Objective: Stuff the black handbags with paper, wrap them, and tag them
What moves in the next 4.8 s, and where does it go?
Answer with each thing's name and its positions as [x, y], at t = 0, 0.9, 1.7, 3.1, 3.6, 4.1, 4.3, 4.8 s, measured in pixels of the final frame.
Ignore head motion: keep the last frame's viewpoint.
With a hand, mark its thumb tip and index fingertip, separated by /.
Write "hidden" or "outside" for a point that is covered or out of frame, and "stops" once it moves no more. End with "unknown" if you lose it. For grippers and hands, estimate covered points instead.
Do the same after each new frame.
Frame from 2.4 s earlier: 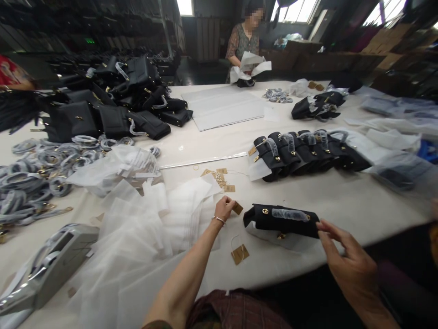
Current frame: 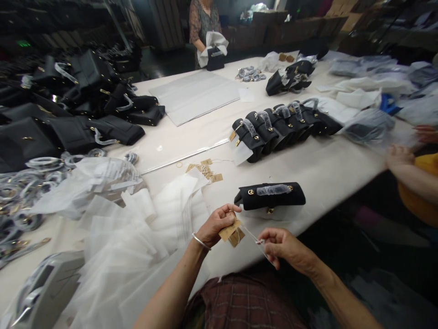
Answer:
brown paper tag with string: [229, 229] [230, 258] [229, 255] [281, 255] [274, 234] [267, 217] [270, 221] [266, 216]
left hand: [235, 217]/[239, 211] [246, 257]/[246, 238] [240, 248]/[242, 237] [246, 219]/[246, 215] [257, 192]/[271, 189] [257, 186]/[257, 188] [252, 187]/[250, 188] [256, 201]/[252, 204]
right hand: [261, 247]/[258, 245] [289, 219]/[284, 223] [253, 231]/[244, 219] [280, 212]/[282, 215] [266, 194]/[268, 196] [267, 194]/[267, 194] [262, 204]/[262, 202] [259, 203]/[257, 201]

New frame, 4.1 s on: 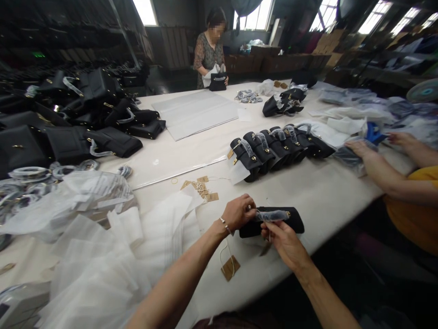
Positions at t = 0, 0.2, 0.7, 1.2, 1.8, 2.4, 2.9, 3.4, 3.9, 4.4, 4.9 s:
black handbag with wrapped handle: [272, 222] [270, 223] [270, 223] [270, 223] [270, 223] [270, 223] [265, 222] [262, 223] [236, 167] [224, 163] [237, 159]
brown paper tag with string: [266, 249] [268, 254] [265, 248] [249, 231] [245, 227] [249, 227] [226, 207] [227, 216] hidden hidden hidden
left hand: [255, 212]/[255, 213] [249, 213]/[247, 214] [254, 230]/[250, 232] [250, 244]/[249, 243] [247, 247]/[250, 237] [241, 224]/[239, 227] [220, 206]/[218, 210] [221, 218]/[220, 222] [211, 225]/[213, 222] [205, 232]/[208, 229] [206, 232]/[205, 218]
right hand: [265, 222]/[265, 221] [260, 233]/[260, 229] [257, 232]/[254, 228] [253, 230]/[254, 223] [253, 226]/[256, 219] [255, 232]/[258, 228] [284, 221]/[293, 204] [279, 221]/[272, 215] [243, 165]/[248, 169] [221, 151]/[226, 145] [225, 183]/[218, 175]

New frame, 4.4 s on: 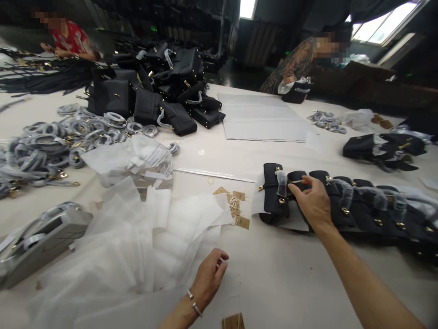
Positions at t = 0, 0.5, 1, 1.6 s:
black handbag with wrapped handle: [276, 194] [294, 196] stops
left hand: [224, 263]/[228, 261] [222, 258]/[226, 242] [221, 248]/[225, 237] [216, 190]/[214, 180]
right hand: [286, 183]/[295, 178] [262, 213]/[258, 198] [277, 214]/[274, 202] [268, 204]/[265, 193]

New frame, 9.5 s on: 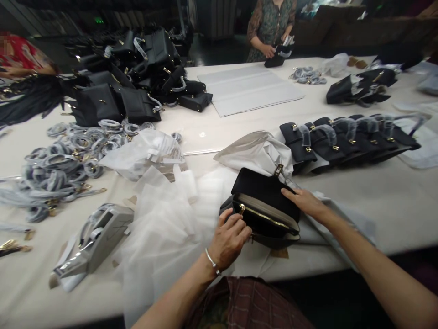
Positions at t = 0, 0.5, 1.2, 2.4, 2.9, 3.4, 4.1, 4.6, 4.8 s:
black handbag with gold zipper: [264, 208] [264, 219] [263, 219] hidden hidden [259, 214] [261, 219] [267, 224] [264, 221]
coiled plastic-wrapped strap: [101, 212] [101, 212] [101, 212] [101, 212] [107, 215] [163, 222] [264, 233] stops
left hand: [247, 229]/[248, 231] [243, 241]/[245, 242] [240, 250]/[242, 251] [198, 209]/[198, 203] [95, 212]/[90, 212] unknown

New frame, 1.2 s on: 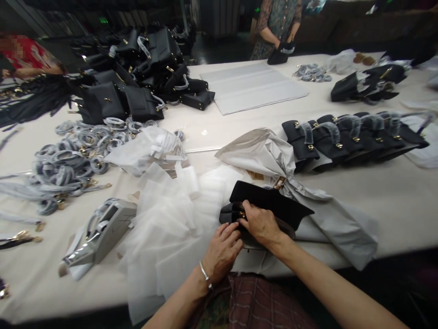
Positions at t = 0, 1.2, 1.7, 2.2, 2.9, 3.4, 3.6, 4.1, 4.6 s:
coiled plastic-wrapped strap: [108, 207] [108, 207] [112, 209] [166, 216] [264, 228] [262, 230] [265, 229] [271, 222] [283, 216]
left hand: [240, 244]/[242, 245] [200, 203]/[199, 198] [101, 205]/[96, 206] unknown

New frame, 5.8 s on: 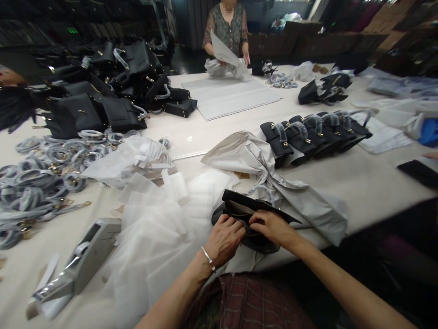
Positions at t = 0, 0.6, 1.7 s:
left hand: [246, 236]/[243, 236] [262, 233]/[257, 231] [248, 221]/[245, 220]
right hand: [256, 226]/[253, 228] [270, 236]/[265, 232] [273, 242]/[267, 238]

